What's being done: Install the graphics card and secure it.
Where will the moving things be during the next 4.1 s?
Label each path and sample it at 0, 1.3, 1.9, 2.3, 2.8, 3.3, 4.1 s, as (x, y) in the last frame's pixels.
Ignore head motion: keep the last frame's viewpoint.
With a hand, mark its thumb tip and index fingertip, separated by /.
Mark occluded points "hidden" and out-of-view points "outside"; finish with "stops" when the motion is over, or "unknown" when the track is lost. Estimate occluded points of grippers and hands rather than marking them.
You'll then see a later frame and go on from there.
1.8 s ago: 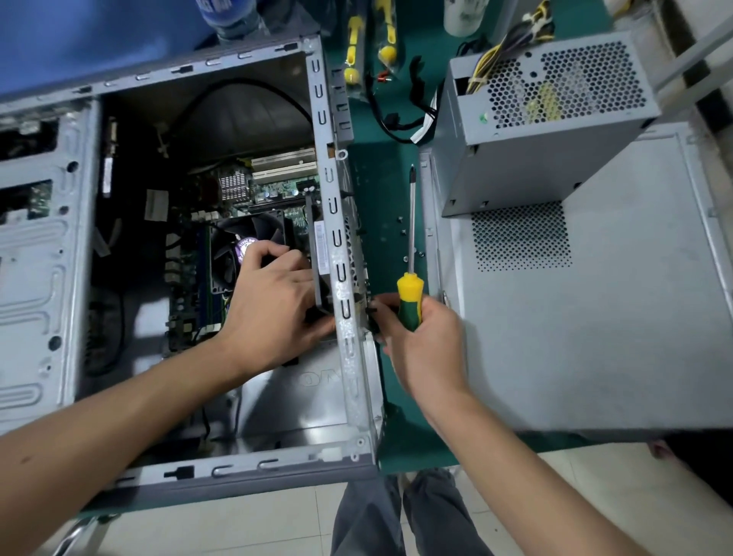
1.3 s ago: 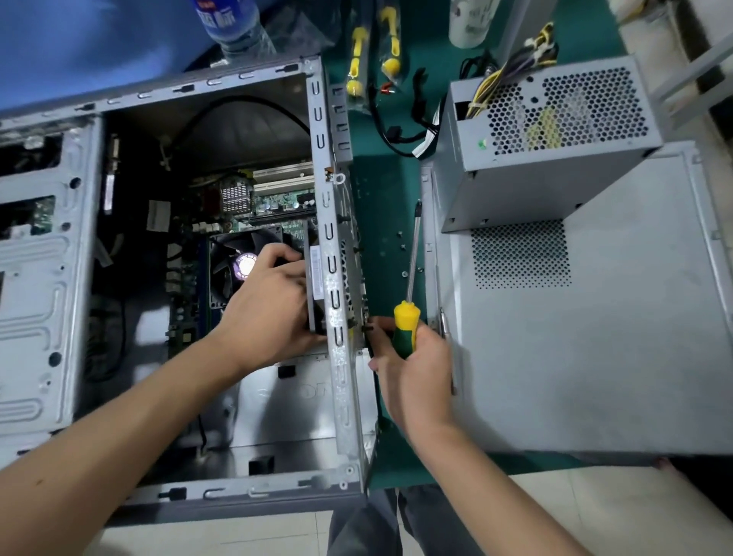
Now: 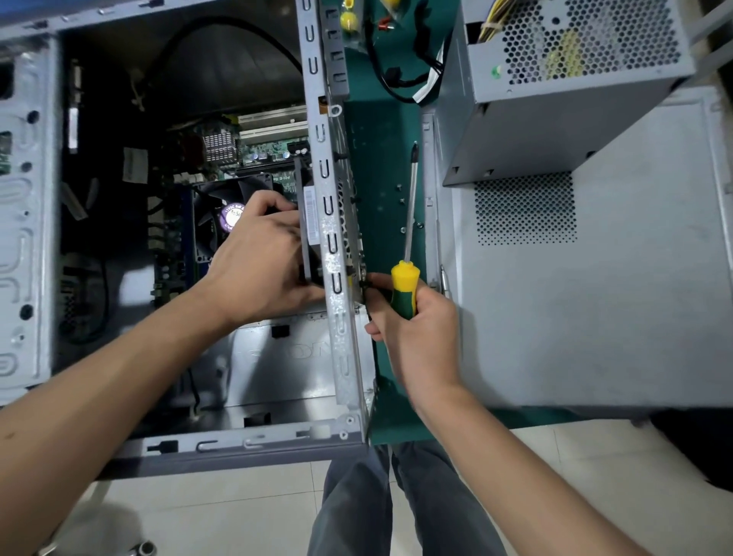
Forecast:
yellow and green screwdriver: (405, 271) (472, 272) (468, 275) (475, 269) (473, 276) stops
right hand: (368, 290)/(365, 288) (489, 275)/(464, 262) (485, 276)/(462, 268) (498, 288)/(468, 257) (499, 295)/(471, 266) (492, 289)/(465, 266) (496, 284)/(466, 267)

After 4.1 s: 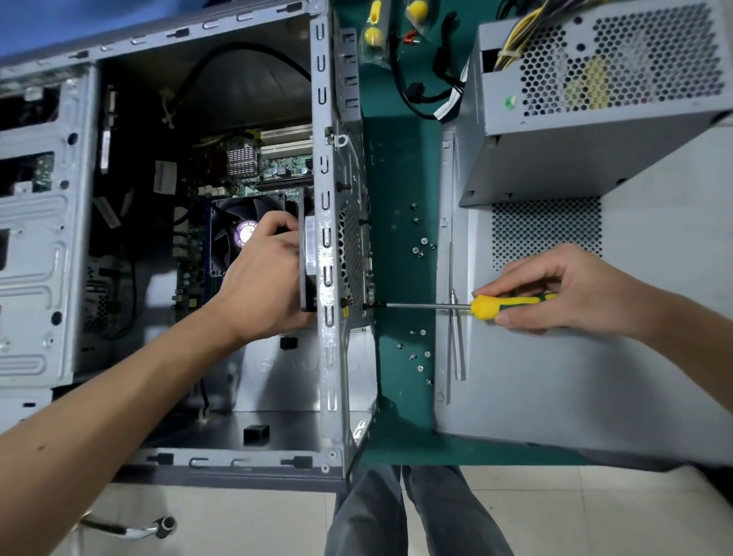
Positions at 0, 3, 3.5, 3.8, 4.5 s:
left hand: (340, 287)/(315, 290) (339, 282)/(325, 281) (333, 288)/(326, 274) (331, 285)/(317, 263) (334, 287)/(307, 290)
right hand: (503, 319)/(477, 294) (531, 293)/(528, 281) (525, 260)/(528, 281) (529, 271)/(529, 288) (524, 289)/(532, 281)

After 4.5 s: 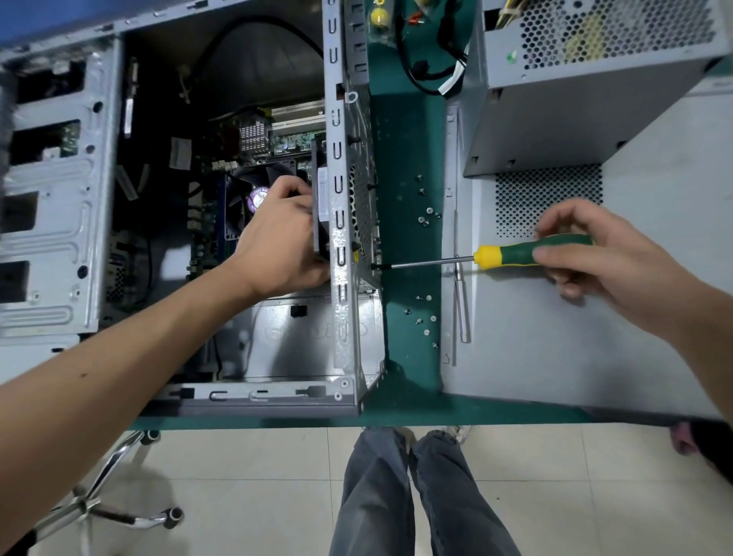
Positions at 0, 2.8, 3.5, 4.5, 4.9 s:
left hand: (343, 249)/(317, 253) (346, 246)/(341, 249) (340, 246)/(326, 253) stops
right hand: (527, 246)/(534, 241) (533, 256)/(535, 248) (535, 247)/(537, 246) (542, 253)/(542, 255) (539, 248)/(549, 249)

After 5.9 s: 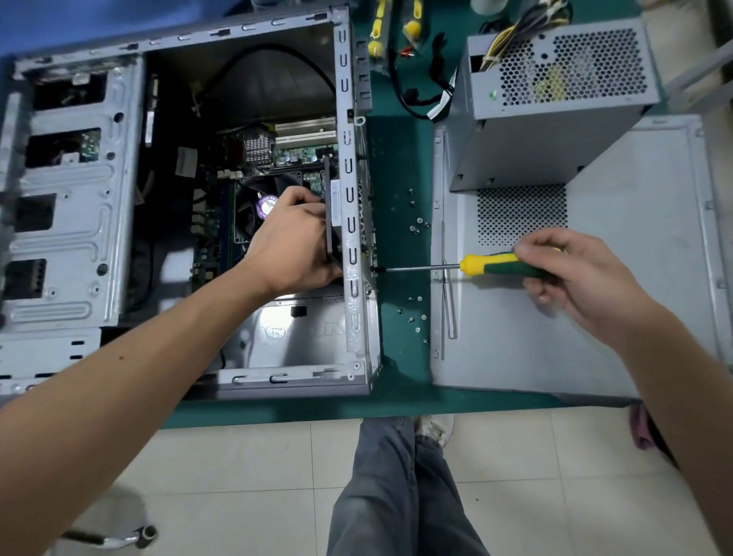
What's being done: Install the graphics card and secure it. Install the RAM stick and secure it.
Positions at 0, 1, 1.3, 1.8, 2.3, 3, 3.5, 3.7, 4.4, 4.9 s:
yellow and green screwdriver: (471, 265) (476, 273) (472, 253) (330, 110) (311, 131) (341, 86) (436, 250) (433, 287) (448, 199) (261, 95)
open desktop computer case: (195, 224) (195, 224) (195, 224) (203, 238) (190, 235) (158, 240) (169, 227) stops
left hand: (346, 255)/(325, 260) (343, 271)/(330, 267) (335, 278)/(333, 266) (37, 224)/outside outside (146, 210)/(103, 162) (157, 216)/(112, 168) (163, 217)/(121, 169) (162, 222)/(124, 179) (168, 218)/(124, 169)
right hand: (515, 242)/(517, 258) (518, 249)/(507, 278) (469, 310)/(455, 296) (313, 146)/(349, 142) (324, 172)/(334, 149) (314, 87)/(337, 116) (421, 262)/(434, 279) (424, 304)/(426, 305) (417, 205)/(419, 207) (230, 143)/(230, 131)

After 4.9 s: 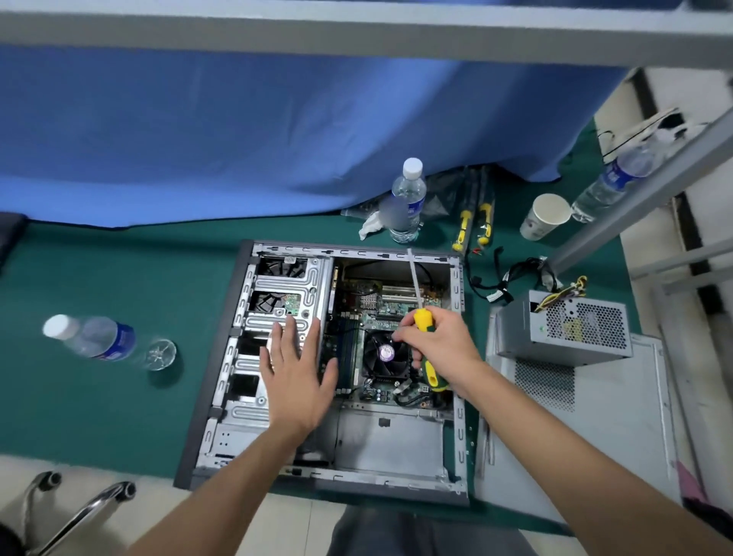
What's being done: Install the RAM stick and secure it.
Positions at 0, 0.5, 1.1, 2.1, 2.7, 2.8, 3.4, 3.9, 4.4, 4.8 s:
yellow and green screwdriver: (423, 319) (389, 336) (422, 335) (448, 329) (454, 317) (454, 312) (437, 258) (436, 261) (433, 263) (433, 266)
small silver screw: hidden (362, 350) (361, 322) (361, 301) (374, 324) (379, 328) hidden hidden hidden hidden
left hand: (333, 355)/(310, 316) (360, 356)/(368, 342) (350, 330)/(362, 319) (352, 308)/(362, 296) (370, 325)/(375, 316) (372, 328)/(375, 323) (409, 304)/(408, 299) (431, 302)/(422, 306) (427, 297)/(421, 300) (425, 299)/(424, 302)
right hand: (398, 337)/(402, 333) (364, 356)/(364, 360) (416, 350)/(409, 326) (438, 343)/(426, 309) (465, 328)/(436, 301) (478, 323)/(444, 300) (442, 245)/(446, 223) (429, 250)/(417, 235) (432, 260)/(416, 246) (433, 260)/(415, 247)

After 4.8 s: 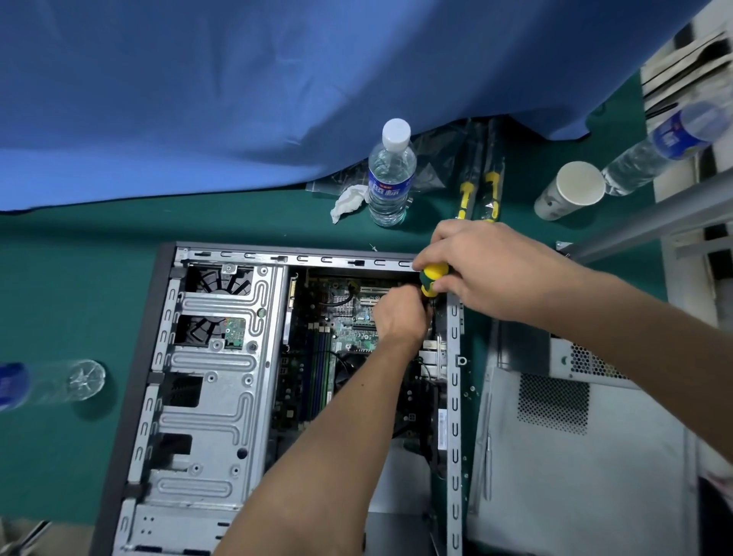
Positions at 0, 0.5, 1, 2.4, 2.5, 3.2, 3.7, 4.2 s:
yellow and green screwdriver: (429, 287) (431, 289) (435, 292) (429, 301) (428, 306) (430, 303) (430, 301) hidden
left hand: (418, 303)/(416, 309) (409, 304)/(413, 311) (383, 339)/(388, 326) (281, 350)/(268, 303) stops
right hand: (430, 278)/(405, 257) (436, 278)/(411, 261) (431, 277)/(448, 275) (421, 283)/(422, 270) (409, 285)/(428, 273) (422, 277)/(429, 266) (410, 283)/(430, 263) (406, 284)/(425, 267)

